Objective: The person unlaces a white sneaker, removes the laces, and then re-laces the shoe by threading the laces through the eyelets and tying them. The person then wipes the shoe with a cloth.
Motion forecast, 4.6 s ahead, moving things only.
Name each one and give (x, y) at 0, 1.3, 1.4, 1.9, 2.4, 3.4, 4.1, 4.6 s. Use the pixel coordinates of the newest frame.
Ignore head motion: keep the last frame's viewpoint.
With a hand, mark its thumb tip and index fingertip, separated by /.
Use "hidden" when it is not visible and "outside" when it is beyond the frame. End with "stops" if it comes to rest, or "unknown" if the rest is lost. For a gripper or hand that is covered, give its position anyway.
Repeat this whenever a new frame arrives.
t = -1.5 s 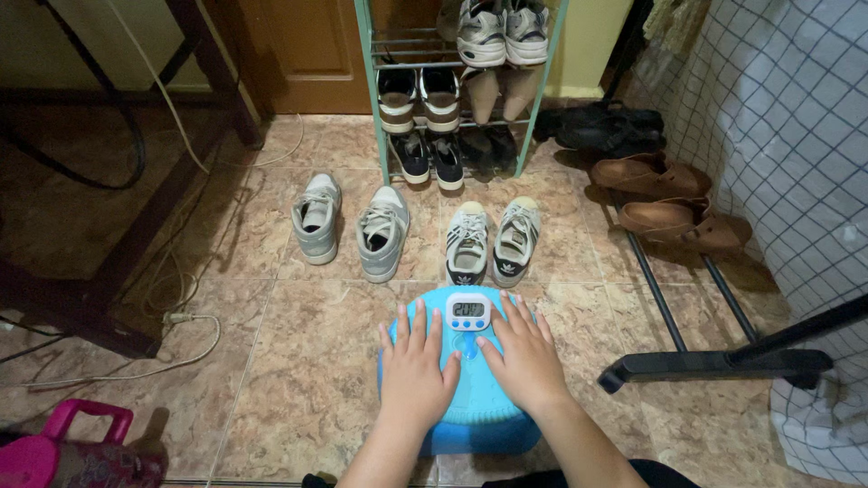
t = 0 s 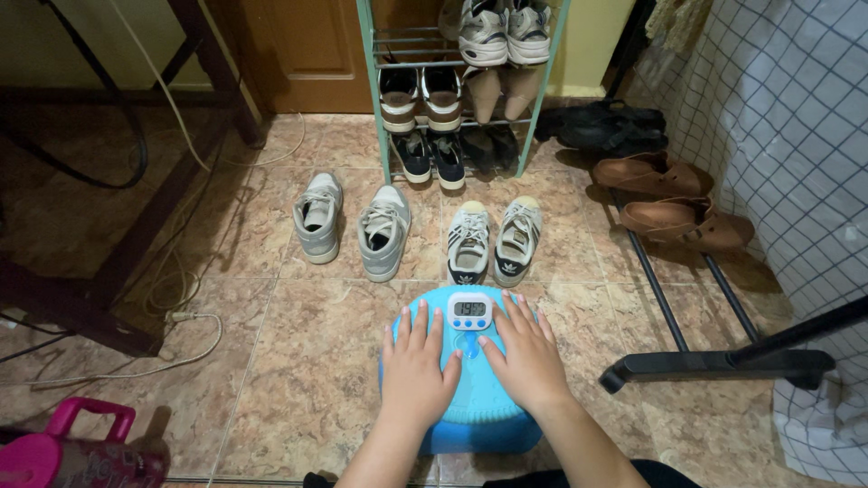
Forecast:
small white and blue digital timer: (469, 312) (362, 304) (341, 305) (333, 338) (328, 342) stops
white and grey sneaker: (382, 233) (382, 233) (382, 233) (382, 233) (382, 233) (389, 244) (424, 208) (461, 374)
white shoelace: (380, 217) (380, 217) (380, 217) (380, 217) (380, 217) (386, 237) (418, 193) (434, 371)
left hand: (456, 354)/(435, 312) (341, 306)/(344, 294) (321, 314)/(323, 305) (318, 347)/(315, 341) (309, 350)/(302, 336) (372, 300)/(369, 290) (446, 354)/(410, 305) (382, 370)/(373, 345)
right hand: (482, 340)/(494, 303) (375, 315)/(381, 279) (357, 323)/(362, 283) (358, 339)/(365, 339) (358, 342)/(364, 340) (381, 289)/(387, 267) (475, 275)/(492, 268) (546, 353)/(543, 337)

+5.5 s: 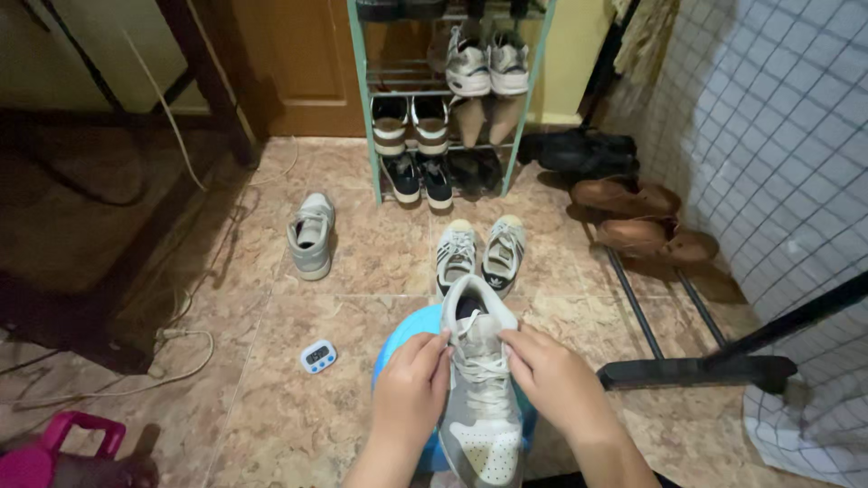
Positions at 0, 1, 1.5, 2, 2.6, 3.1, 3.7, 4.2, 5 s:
white shoelace: (481, 371) (493, 369) (492, 374) (492, 367) (491, 351) (481, 363) (481, 356) (485, 361) (495, 363)
left hand: (448, 354)/(446, 335) (458, 352)/(457, 342) (471, 333)/(472, 318) (481, 373)/(485, 354) (475, 343)/(473, 328) (459, 340)/(464, 322) (456, 336)/(460, 315) (442, 338)/(452, 309) (415, 323)/(421, 309)
right hand: (510, 353)/(500, 333) (510, 326)/(510, 326) (499, 327)/(496, 327) (506, 344)/(505, 322) (510, 325)/(509, 317) (500, 324)/(496, 326) (507, 320)/(500, 326) (530, 318)/(518, 317) (517, 329)/(514, 315)

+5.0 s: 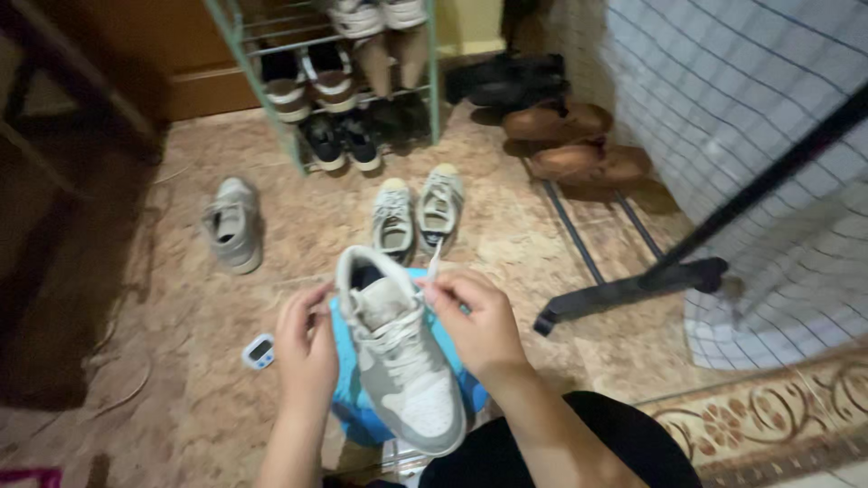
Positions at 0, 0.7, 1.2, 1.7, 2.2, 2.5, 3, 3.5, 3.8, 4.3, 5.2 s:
white and grey sneaker: (400, 350) (371, 355) (375, 357) (364, 360) (370, 357) (367, 362) (372, 354) (386, 349) (393, 348) stops
white shoelace: (401, 336) (355, 331) (359, 328) (348, 333) (353, 329) (348, 335) (378, 345) (386, 339) (397, 331) (408, 329) (406, 324)
left hand: (324, 307)/(329, 290) (350, 330)/(342, 324) (356, 328)/(344, 322) (331, 337)/(328, 325) (333, 339)/(327, 320) (334, 341)/(326, 328) (187, 356)/(178, 331) (356, 342)/(357, 324) (358, 341)/(358, 326) (353, 328)/(356, 307) (343, 327)/(356, 306)
right hand: (429, 292)/(425, 277) (363, 330)/(367, 319) (368, 331)/(367, 303) (366, 328)/(375, 308) (367, 330)/(378, 320) (368, 330)/(379, 320) (541, 248)/(540, 234) (431, 309)/(419, 285) (437, 301)/(432, 290) (454, 282)/(458, 270) (477, 280)/(486, 277)

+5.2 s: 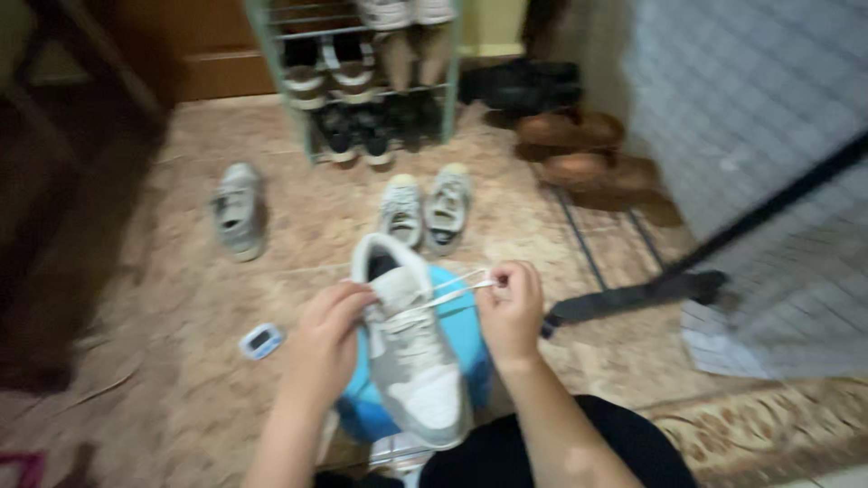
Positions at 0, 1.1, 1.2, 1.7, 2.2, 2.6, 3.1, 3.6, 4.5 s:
white shoelace: (418, 319) (415, 327) (413, 328) (374, 320) (395, 339) (395, 329) (393, 321) (392, 348) (435, 323)
left hand: (355, 318)/(371, 297) (343, 313)/(341, 299) (350, 323)/(346, 311) (325, 334)/(361, 283) (333, 333)/(365, 283) (363, 322)/(364, 282) (372, 316)/(365, 281) (376, 319)/(368, 285) (376, 332)/(365, 281)
right hand: (489, 279)/(499, 277) (501, 279)/(522, 230) (473, 282)/(477, 259) (392, 340)/(380, 322) (421, 357)/(421, 358) (408, 330)/(411, 314) (388, 353)/(388, 341) (421, 407)/(428, 399) (634, 236)/(632, 230)

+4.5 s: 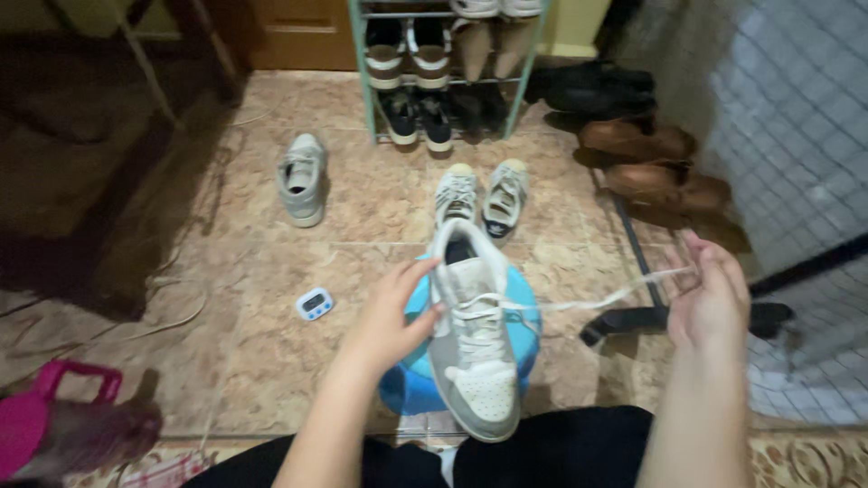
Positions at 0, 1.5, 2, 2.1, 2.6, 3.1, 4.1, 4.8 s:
left hand: (439, 310)/(434, 260) (197, 273)/(153, 261) (438, 302)/(445, 279) (453, 308)/(463, 279) (448, 304)/(457, 281) stops
right hand: (707, 253)/(706, 247) (643, 255)/(650, 237) (514, 315)/(509, 323) (514, 306)/(505, 299) (504, 306)/(504, 294) (516, 316)/(510, 300) (515, 308)/(513, 297) (519, 290)/(512, 302)

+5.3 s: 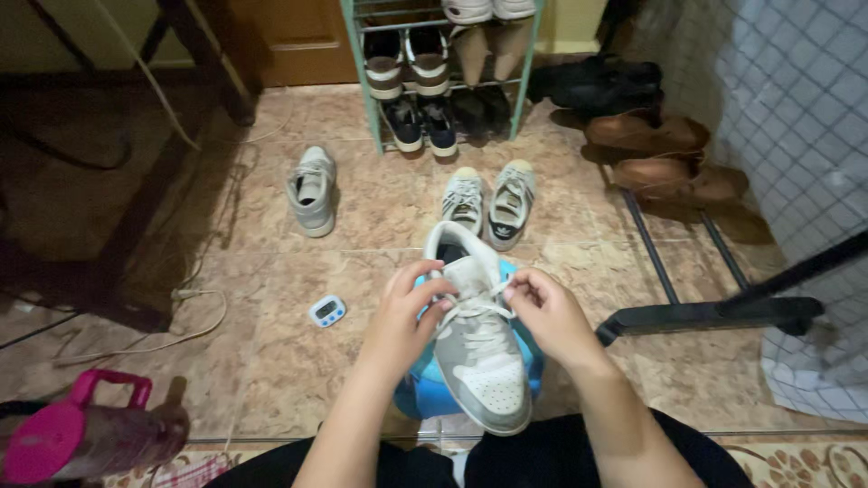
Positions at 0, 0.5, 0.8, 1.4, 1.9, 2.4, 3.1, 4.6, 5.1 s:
white shoelace: (481, 314) (480, 314) (486, 312) (487, 309) (476, 315) (461, 322) (463, 300) (476, 326) (478, 330)
left hand: (450, 306)/(451, 291) (447, 304)/(449, 290) (448, 307)/(451, 292) (446, 306)/(450, 291) (428, 299)/(440, 267) (450, 332)/(443, 320) (445, 308)/(453, 293) (436, 300)/(439, 304) (453, 318)/(448, 326)
right hand: (506, 293)/(504, 290) (571, 311)/(580, 315) (527, 294)/(531, 296) (600, 281)/(606, 288) (501, 315)/(499, 305) (468, 332)/(468, 300) (468, 318)/(470, 309) (501, 295)/(511, 254) (496, 286)/(511, 275)

